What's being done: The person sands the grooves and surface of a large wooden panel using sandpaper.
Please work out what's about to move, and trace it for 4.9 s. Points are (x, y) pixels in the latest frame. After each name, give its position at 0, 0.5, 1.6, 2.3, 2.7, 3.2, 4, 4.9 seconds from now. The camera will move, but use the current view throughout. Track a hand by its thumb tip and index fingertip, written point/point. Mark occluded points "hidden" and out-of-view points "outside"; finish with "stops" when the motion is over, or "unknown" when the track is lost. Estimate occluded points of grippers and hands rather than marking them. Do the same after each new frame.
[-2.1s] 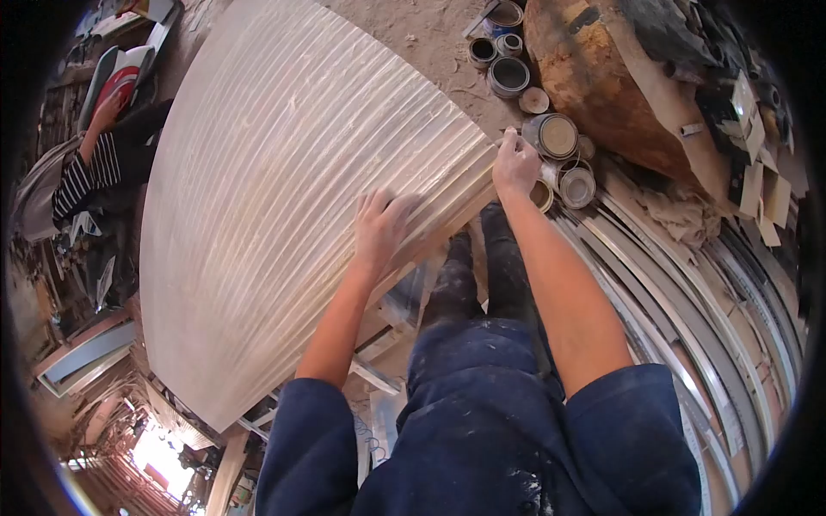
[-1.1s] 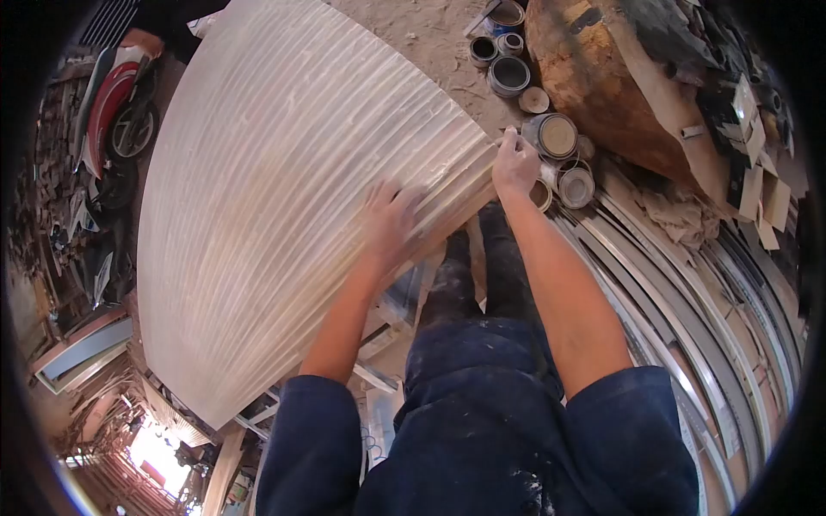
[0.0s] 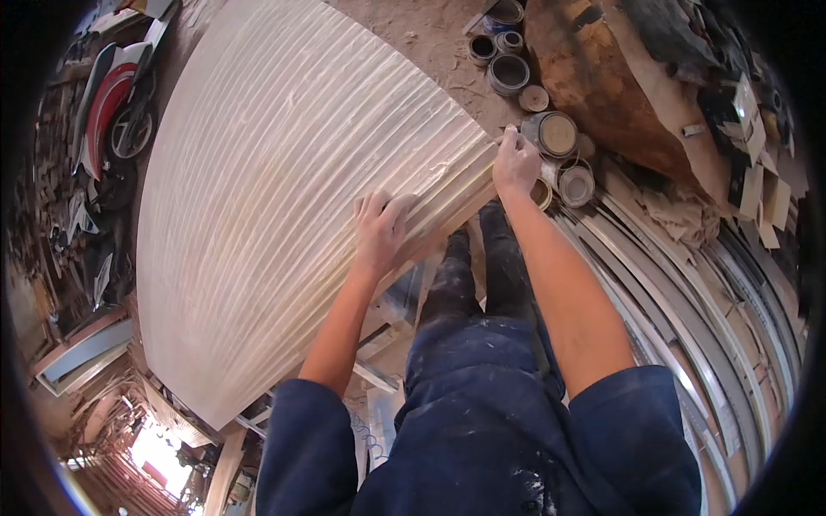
folded piece of sandpaper: (390, 204) (418, 177) (413, 181) (407, 190) (392, 202) (411, 187) (389, 208) (574, 160)
left hand: (412, 206)/(417, 193) (425, 187)/(431, 176) (428, 192)/(436, 177) (421, 197)/(429, 184) (413, 206)/(420, 192) (422, 196)/(428, 180) (406, 211)/(412, 199) (583, 164)/(585, 142)
right hand: (512, 125)/(503, 140) (511, 126)/(502, 141) (511, 124)/(502, 145) (510, 125)/(501, 143) (509, 126)/(501, 143) (510, 125)/(502, 141) (510, 128)/(503, 143) (595, 158)/(573, 140)

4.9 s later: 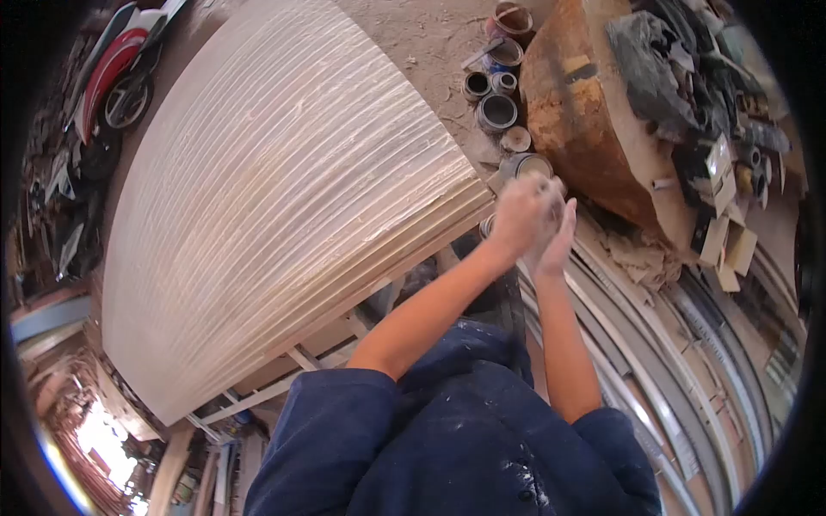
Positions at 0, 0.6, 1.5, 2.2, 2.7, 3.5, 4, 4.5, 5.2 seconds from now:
folded piece of sandpaper: (549, 203) (550, 231) (556, 210) (380, 229) (408, 177) (397, 221) (365, 246) (395, 224) (399, 219)
left hand: (556, 206)/(561, 188) (434, 241)/(412, 212) (474, 224)/(447, 198) (317, 254)/(273, 285) (336, 242)/(279, 272) (314, 256)/(278, 310) stops
right hand: (567, 202)/(550, 185) (563, 205)/(547, 204) (556, 170)/(544, 173) (374, 233)/(364, 230) (403, 184)/(395, 183) (387, 227)/(380, 229) (365, 248)/(354, 251) (392, 230)/(379, 231) (396, 225)/(384, 227)

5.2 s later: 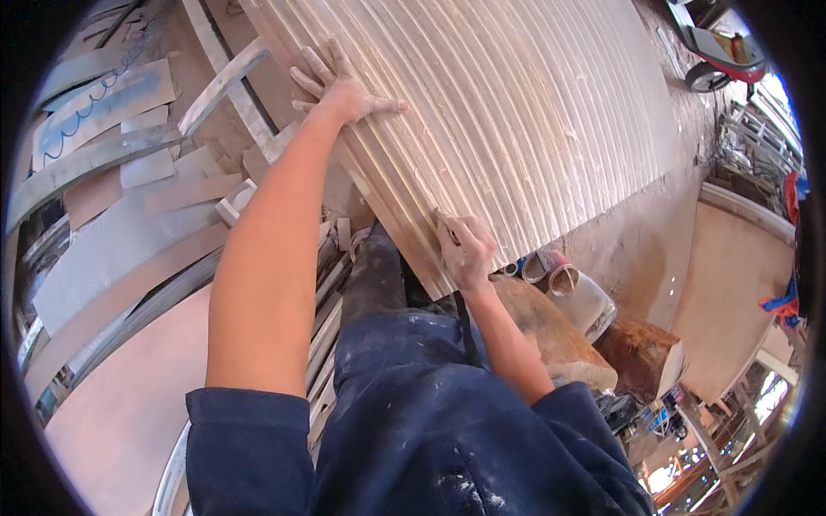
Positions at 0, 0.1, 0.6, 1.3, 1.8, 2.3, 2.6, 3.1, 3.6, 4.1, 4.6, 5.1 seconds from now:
folded piece of sandpaper: (448, 228) (434, 201) (435, 209) (444, 213) (437, 192) (452, 223) (453, 224) (435, 193) (450, 214) (448, 213) (441, 196) (453, 225)
right hand: (441, 222)/(441, 211) (428, 199)/(428, 187) (433, 206)/(432, 196) (439, 207)/(441, 203) (432, 192)/(433, 188) (442, 212)/(444, 208) (441, 213)/(445, 209) (430, 192)/(430, 187) (439, 213)/(439, 208) (437, 210)/(441, 206) (432, 194)/(435, 192) (439, 211)/(441, 208)

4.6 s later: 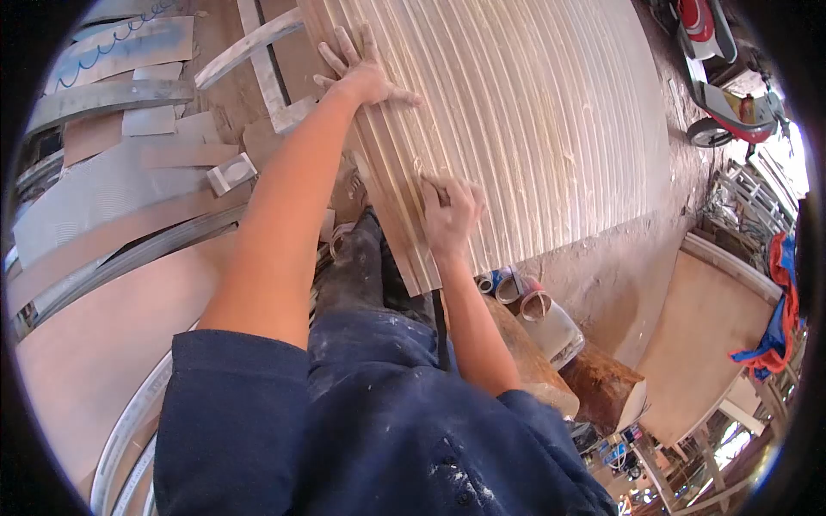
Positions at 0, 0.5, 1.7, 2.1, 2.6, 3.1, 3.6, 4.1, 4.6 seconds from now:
folded piece of sandpaper: (438, 191) (445, 221) (443, 215) (444, 209) (441, 207) (489, 178) (440, 222) (426, 182) (437, 216)
right hand: (430, 188)/(433, 186) (433, 206)/(436, 202) (435, 203)/(434, 199) (434, 205)/(435, 202) (432, 198)/(434, 199) (478, 170)/(480, 166) (438, 217)/(439, 212) (428, 191)/(430, 185) (433, 211)/(436, 207)

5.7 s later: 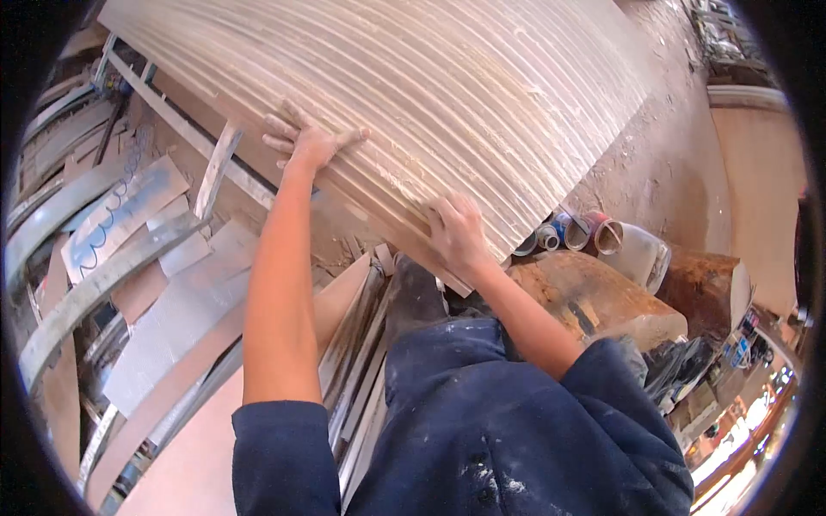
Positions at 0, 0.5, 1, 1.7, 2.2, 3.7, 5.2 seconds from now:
folded piece of sandpaper: (432, 213) (414, 196) (441, 220) (419, 201) (443, 221) (459, 281) (497, 311)
right hand: (428, 209)/(429, 203) (418, 196)/(415, 188) (434, 214)/(434, 211) (424, 203)/(421, 197) (434, 214)/(431, 204) (463, 282)/(456, 266) (509, 297)/(498, 291)

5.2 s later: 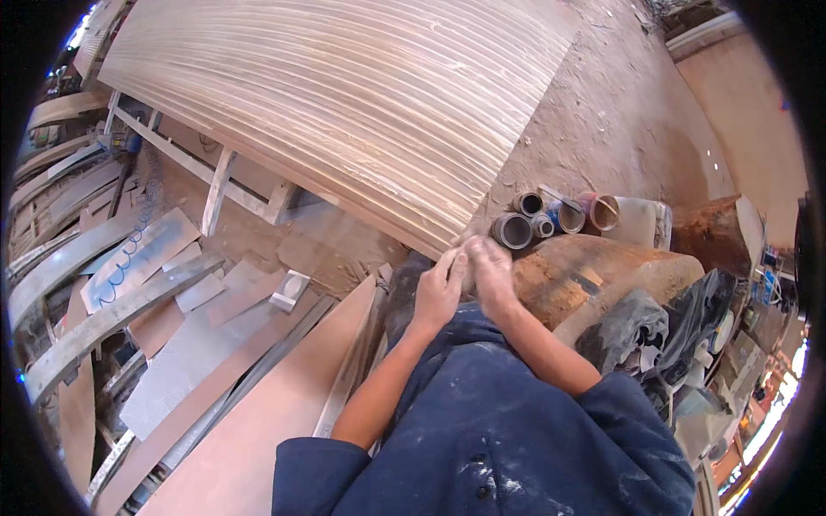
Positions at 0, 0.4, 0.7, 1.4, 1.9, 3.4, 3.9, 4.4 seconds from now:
folded piece of sandpaper: (465, 258) (548, 244) (531, 234) (451, 219) (436, 217) (361, 172) (399, 194) (365, 173)
left hand: (462, 257)/(458, 248) (442, 220)/(414, 194) (514, 300)/(511, 277) (343, 141)/(287, 147) unknown
right hand: (473, 242)/(462, 240) (563, 224)/(553, 220) (535, 216)/(528, 207) (449, 215)/(446, 212) (434, 211)/(427, 209) (370, 177)/(367, 174) (389, 190)/(386, 183) (364, 176)/(360, 168)

